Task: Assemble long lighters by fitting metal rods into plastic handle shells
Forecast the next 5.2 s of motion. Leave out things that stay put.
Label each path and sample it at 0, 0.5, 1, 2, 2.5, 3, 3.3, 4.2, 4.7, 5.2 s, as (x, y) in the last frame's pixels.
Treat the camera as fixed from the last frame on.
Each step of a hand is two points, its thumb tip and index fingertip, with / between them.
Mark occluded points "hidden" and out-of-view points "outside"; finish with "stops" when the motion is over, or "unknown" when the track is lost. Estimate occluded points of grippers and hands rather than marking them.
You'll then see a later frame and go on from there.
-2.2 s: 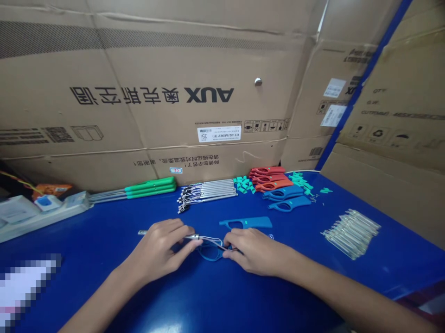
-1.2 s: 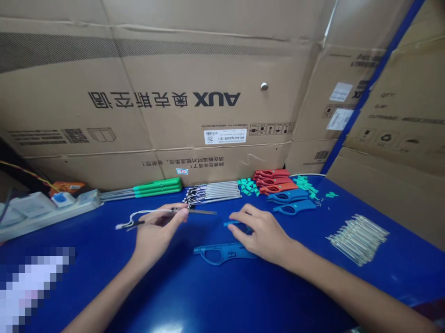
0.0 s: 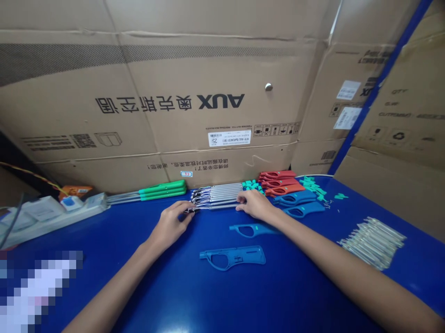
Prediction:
blue handle shell half, hollow inner side: (234, 256) (234, 256) (234, 256) (233, 260) (232, 261) (233, 261) (234, 257) (314, 219) (306, 203) (308, 203)
blue handle shell half, smooth cover: (256, 229) (256, 229) (256, 229) (233, 255) (232, 256) (232, 256) (237, 254) (319, 213) (307, 199) (308, 199)
left hand: (194, 212)/(196, 208) (197, 216)/(199, 213) (196, 218)/(199, 218) (198, 261)/(202, 257) (200, 261)/(202, 257) (200, 258)/(199, 267) (197, 257)/(197, 264) (280, 226)/(277, 227) (283, 210)/(279, 212) (283, 211)/(276, 209)
right hand: (238, 209)/(238, 204) (236, 202)/(238, 203) (236, 201)/(239, 201) (243, 266)/(239, 251) (240, 267)/(235, 250) (240, 267)/(240, 258) (248, 271)/(245, 251) (333, 225)/(321, 212) (319, 207)/(315, 199) (325, 204)/(319, 192)

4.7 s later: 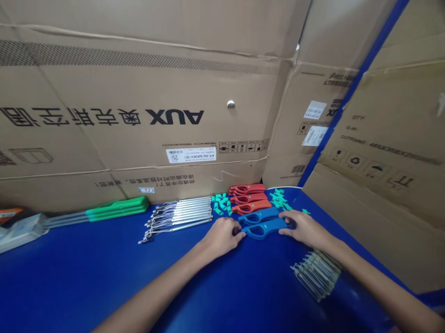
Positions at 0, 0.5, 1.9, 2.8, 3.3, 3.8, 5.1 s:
blue handle shell half, smooth cover: (266, 227) (267, 227) (245, 232) stops
long green lighter: (110, 208) (110, 208) (120, 201) (172, 270) (175, 272) stops
small purple-handled screwdriver: hidden (292, 220) (236, 277) (204, 256) (210, 234) (205, 238) (188, 243)
left hand: (245, 235)/(242, 235) (243, 238)/(238, 233) (110, 212)/(121, 206) (161, 281)/(173, 278) (167, 281)/(178, 270) stops
right hand: (280, 230)/(279, 220) (284, 230)/(281, 214) (217, 273)/(220, 283) (203, 257)/(201, 235) (194, 237)/(200, 258) (191, 243)/(192, 246) (192, 245)/(179, 236)

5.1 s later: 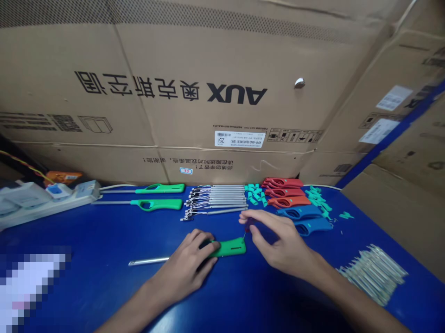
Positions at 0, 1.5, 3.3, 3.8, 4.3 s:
long green lighter: (216, 249) (215, 250) (194, 253) stops
left hand: (214, 257)/(222, 249) (214, 257)/(223, 249) (246, 250)/(246, 238) unknown
right hand: (250, 229)/(240, 219) (248, 230)/(245, 228) (248, 231)/(247, 235) (248, 233)/(246, 230) (251, 228)/(249, 227)

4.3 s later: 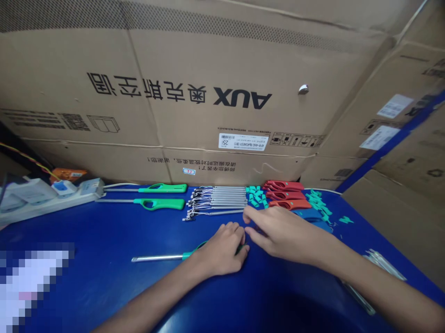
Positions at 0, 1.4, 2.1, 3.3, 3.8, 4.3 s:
long green lighter: (195, 250) (211, 252) (209, 251) hidden hidden hidden
small purple-handled screwdriver: hidden (289, 264) (347, 223) hidden hidden hidden
left hand: (248, 248)/(246, 243) (274, 240)/(265, 260) (182, 252)/(188, 247) unknown
right hand: (253, 229)/(251, 228) (274, 263)/(272, 266) (336, 223)/(340, 226) unknown

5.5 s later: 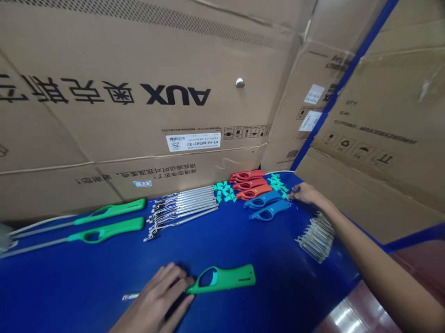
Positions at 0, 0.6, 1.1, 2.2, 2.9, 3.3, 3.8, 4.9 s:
long green lighter: (211, 281) (210, 280) (210, 281) (210, 280) (210, 281) (210, 280) (206, 277) (188, 288)
small purple-handled screwdriver: (295, 191) (297, 193) (297, 195) (294, 195) (302, 197) (304, 193) (295, 225) (216, 266)
left hand: (192, 299)/(199, 281) (192, 300)/(200, 281) (193, 299)/(200, 283) (193, 299)/(200, 282) (192, 301)/(201, 280) (193, 299)/(200, 280) (184, 290)/(194, 281) (176, 295)/(179, 290)
right hand: (288, 197)/(293, 197) (288, 200)/(296, 202) (289, 203)/(295, 203) (286, 201)/(292, 200) (293, 208)/(301, 203) (297, 202)/(301, 201) (274, 231)/(277, 230) (199, 286)/(203, 283)

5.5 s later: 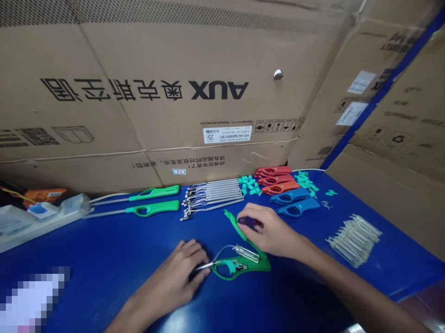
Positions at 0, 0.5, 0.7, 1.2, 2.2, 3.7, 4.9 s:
long green lighter: (228, 267) (227, 271) (223, 265) (225, 278) (230, 272) (227, 273) (221, 268)
green handle shell half: (241, 231) (239, 231) (253, 229) stops
small purple-handled screwdriver: (249, 222) (251, 236) (251, 246) (235, 264) (401, 223) (346, 252) (240, 271)
clear plastic fuel tube: (247, 253) (243, 250) (241, 251) (230, 264) (373, 220) hidden hidden
left hand: (206, 269)/(208, 271) (204, 272)/(205, 275) (206, 270)/(208, 270) (218, 266)/(222, 273) (219, 276)/(225, 266) (219, 279)/(224, 273) (211, 265)/(219, 257)
right hand: (241, 226)/(238, 227) (243, 240)/(240, 237) (248, 254)/(243, 250) (240, 268)/(232, 263) (364, 219)/(372, 223) (318, 250)/(318, 254) (228, 276)/(225, 267)

